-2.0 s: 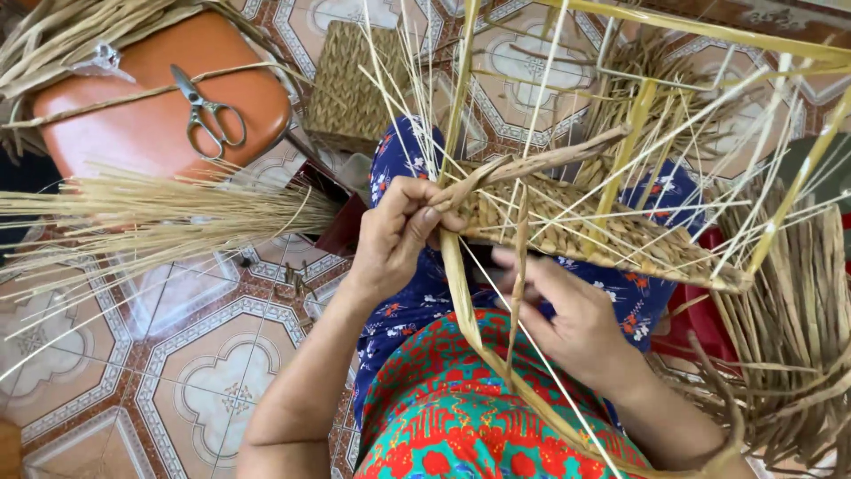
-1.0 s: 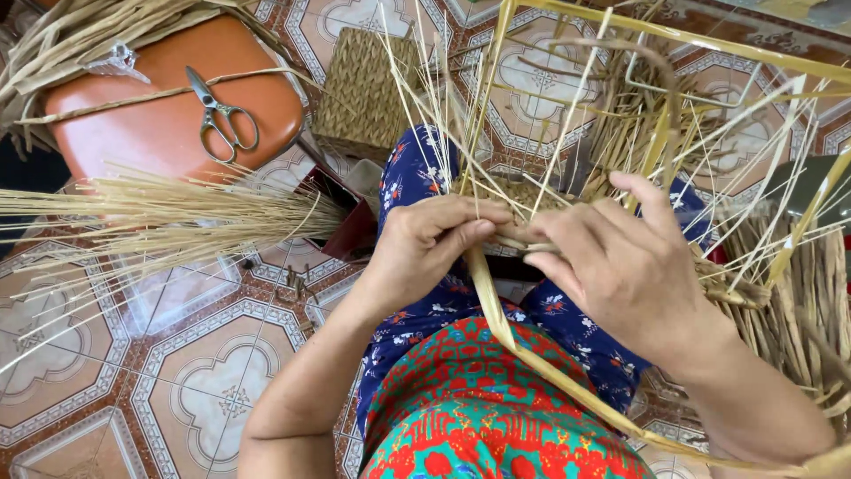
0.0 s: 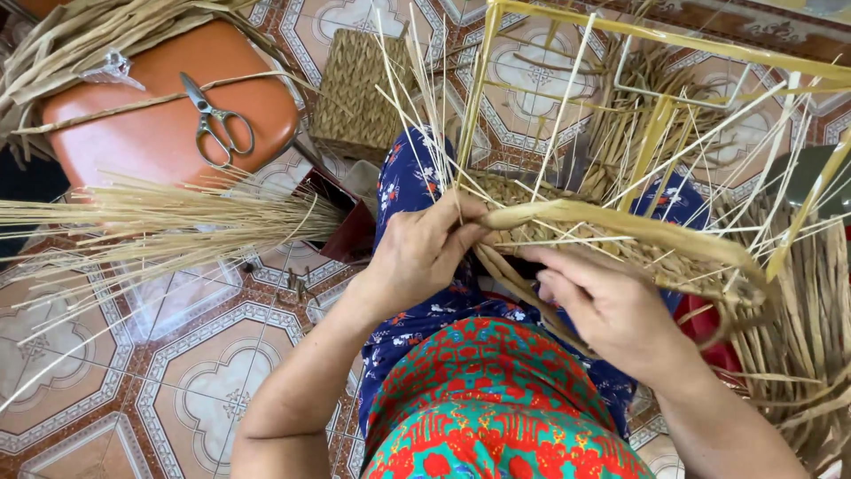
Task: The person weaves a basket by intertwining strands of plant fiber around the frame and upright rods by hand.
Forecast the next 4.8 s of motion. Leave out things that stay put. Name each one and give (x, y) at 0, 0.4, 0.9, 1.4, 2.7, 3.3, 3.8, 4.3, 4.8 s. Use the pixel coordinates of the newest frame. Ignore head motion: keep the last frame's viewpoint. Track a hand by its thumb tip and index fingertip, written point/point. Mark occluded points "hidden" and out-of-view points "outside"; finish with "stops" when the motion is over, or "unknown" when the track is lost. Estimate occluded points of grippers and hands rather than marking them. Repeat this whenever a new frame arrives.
long wide dried fiber strand: (638, 229) (635, 292) (633, 290) (655, 243) (529, 278) (517, 277) (551, 320) (551, 341) (542, 338)
narrow twisted brown fiber strand: (525, 293) (514, 269) (502, 267) (501, 276) (505, 243) (573, 248) (606, 210) (612, 239) (577, 198)
left hand: (482, 229)/(479, 213) (483, 240)/(482, 223) (480, 232)/(481, 218) (490, 234)/(488, 222) (498, 272)/(507, 246) (501, 259)/(499, 243) (506, 248)/(511, 224) (528, 266)/(538, 246) (505, 259)/(497, 237)
right hand: (556, 280)/(534, 252) (536, 255)/(532, 211) (519, 254)/(511, 240) (617, 286)/(579, 288) (542, 313)/(549, 289) (531, 261)/(528, 242) (643, 278)/(625, 285) (554, 277)/(574, 255) (572, 279)/(577, 267)

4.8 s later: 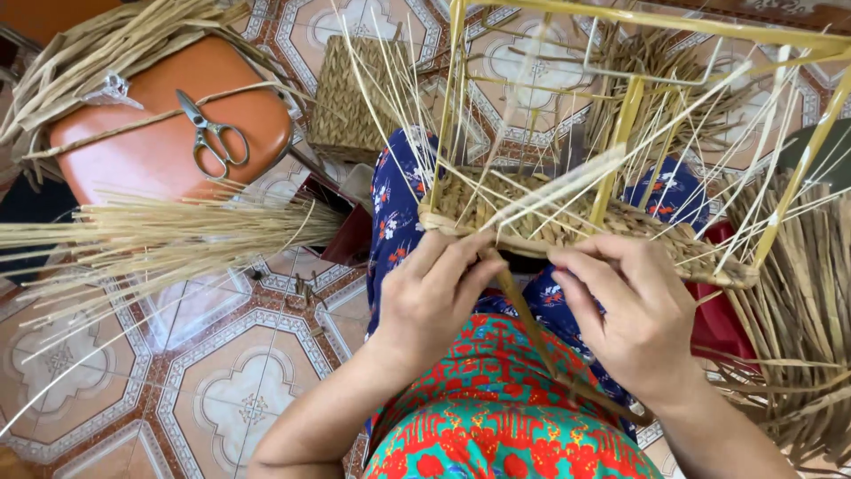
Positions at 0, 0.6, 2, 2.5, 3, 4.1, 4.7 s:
partly woven basket with yellow frame and upright rods: (617, 149) (621, 154) (619, 145) (621, 146) (619, 146) (623, 150) (635, 149)
long wide dried fiber strand: (532, 333) (553, 270) (620, 257) (645, 213) (562, 260) (543, 273) (575, 306)
narrow twisted brown fiber strand: (558, 189) (567, 247) (537, 273) (555, 342) (570, 326) (562, 175) (663, 218)
left hand: (492, 255)/(481, 234) (512, 269)/(518, 243) (513, 242)/(510, 223) (521, 227)/(519, 214) (531, 238)/(534, 227) (523, 251)/(534, 236) (539, 250)/(554, 236)
right hand: (561, 271)/(564, 258) (606, 300)/(591, 265) (553, 230)/(572, 208) (639, 252)/(592, 242) (587, 273)/(606, 239) (559, 295)/(563, 278) (626, 333)/(624, 303)

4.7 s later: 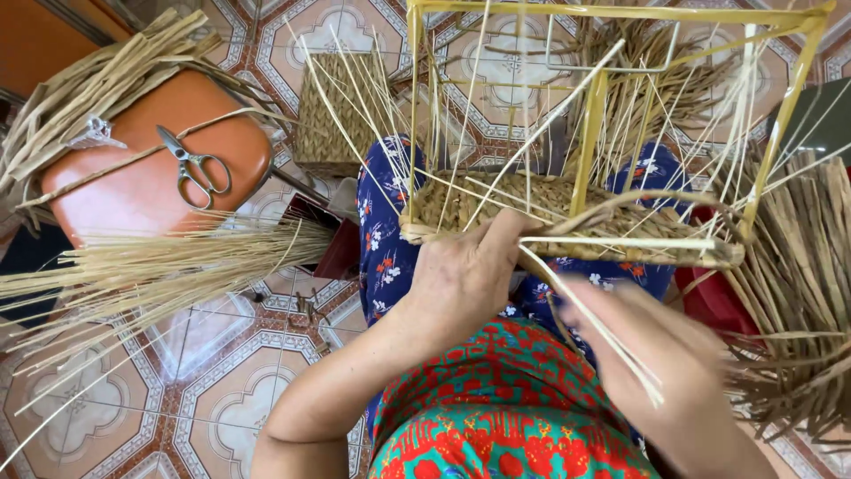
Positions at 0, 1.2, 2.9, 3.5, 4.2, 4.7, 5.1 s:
partly woven basket with yellow frame and upright rods: (590, 136) (586, 138) (568, 134) (565, 135) (571, 137) stops
long wide dried fiber strand: (552, 295) (563, 293) (568, 304) (551, 301) (568, 269) (717, 241) (690, 307)
narrow twisted brown fiber strand: (625, 200) (673, 189) (553, 254) (520, 247) (582, 337) (595, 276) (574, 267)
left hand: (512, 244)/(523, 229) (483, 239)/(478, 219) (512, 240)/(516, 225) (496, 272)/(495, 264) (531, 259)/(532, 221) (531, 237)/(526, 229) (531, 241)/(530, 226)
right hand: (608, 317)/(603, 287) (572, 244)/(582, 236) (729, 276)/(733, 254) (523, 259)/(530, 223) (601, 296)/(607, 280) (636, 239)/(645, 207) (594, 217)/(607, 199)

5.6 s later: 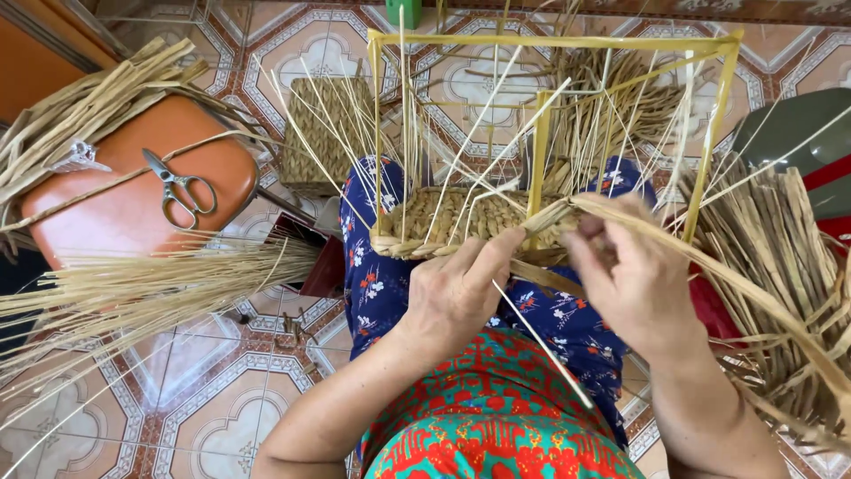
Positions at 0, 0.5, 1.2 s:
long wide dried fiber strand: (711, 266) (585, 198) (466, 120)
narrow twisted brown fiber strand: (548, 279) (564, 308) (553, 305)
left hand: (505, 257)/(517, 226) (522, 246)/(520, 226) (480, 250)/(467, 230)
right hand: (569, 235)/(581, 198) (553, 184)/(554, 149) (584, 190)/(565, 173)

